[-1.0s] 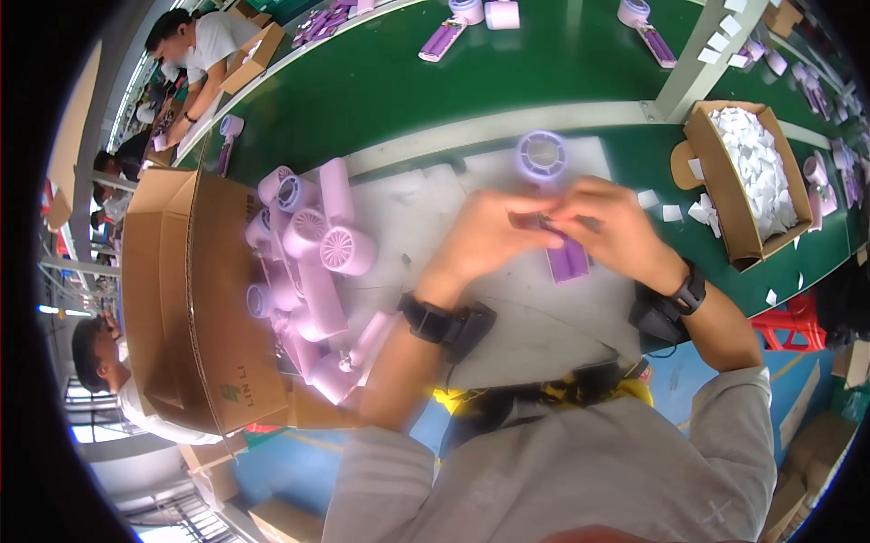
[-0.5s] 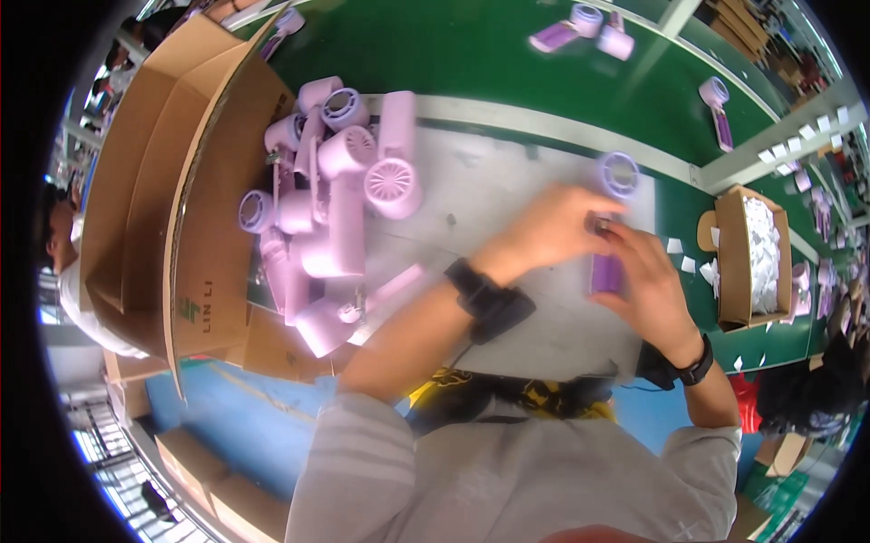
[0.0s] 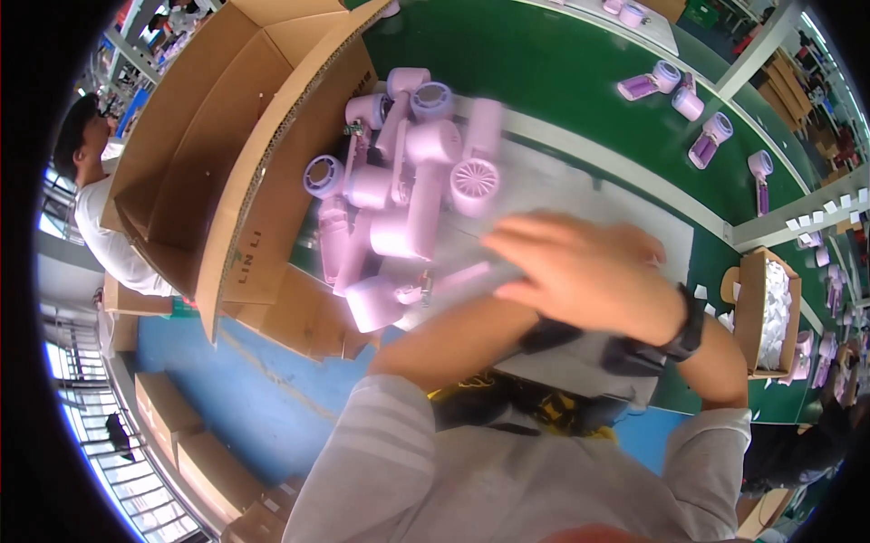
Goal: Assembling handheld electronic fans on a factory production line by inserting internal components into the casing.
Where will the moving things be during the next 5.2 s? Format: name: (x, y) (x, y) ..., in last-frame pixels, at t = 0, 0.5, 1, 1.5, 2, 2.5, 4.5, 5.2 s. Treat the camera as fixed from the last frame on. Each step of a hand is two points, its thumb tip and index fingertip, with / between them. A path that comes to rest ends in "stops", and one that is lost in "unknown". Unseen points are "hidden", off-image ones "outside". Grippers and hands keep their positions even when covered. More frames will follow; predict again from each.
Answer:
lilac handheld fan with open handle: (406, 293) (459, 294) (680, 265) (645, 276) (637, 280) (641, 286) stops
left hand: (652, 271)/(656, 256) (663, 276)/(666, 270) (650, 347)/(662, 321) unknown
right hand: (522, 278)/(511, 238) (566, 278)/(568, 264) (666, 294)/(678, 281) (618, 296)/(623, 288) (600, 306)/(610, 306) (604, 316)/(615, 313) (605, 308)/(619, 308) (607, 305)/(621, 307)

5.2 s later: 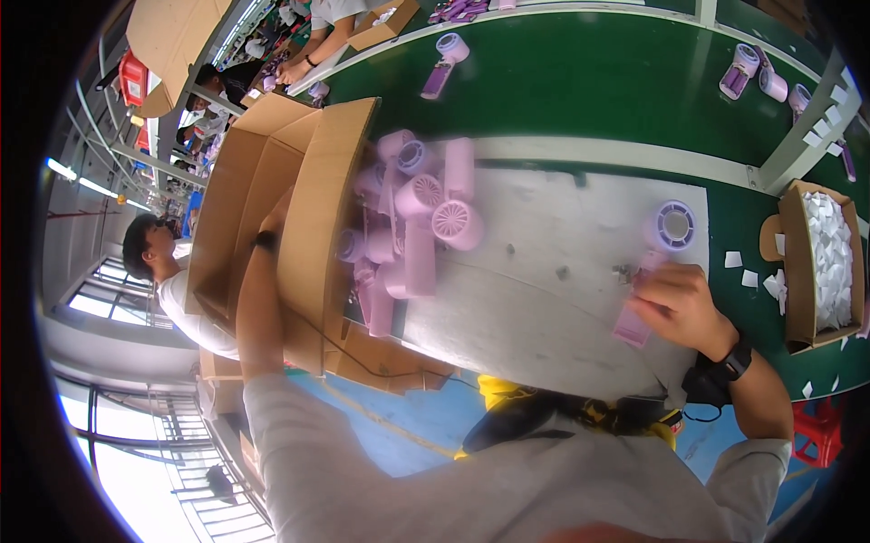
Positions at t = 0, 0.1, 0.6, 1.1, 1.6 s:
lilac handheld fan with open handle: (652, 271) (654, 271) (646, 270) (628, 260) (613, 255)
bunch of dark purple fan inserts: hidden hidden (253, 196) (329, 101) (498, 174)
left hand: (303, 196)/(304, 190) (301, 195)/(301, 187) (251, 188)/(260, 183) (348, 82)/(354, 49) (507, 169)/(536, 125)
right hand: (630, 304)/(645, 303) (631, 303)/(647, 303) (624, 301)/(639, 300) (607, 291)/(627, 292) (589, 293)/(607, 291)

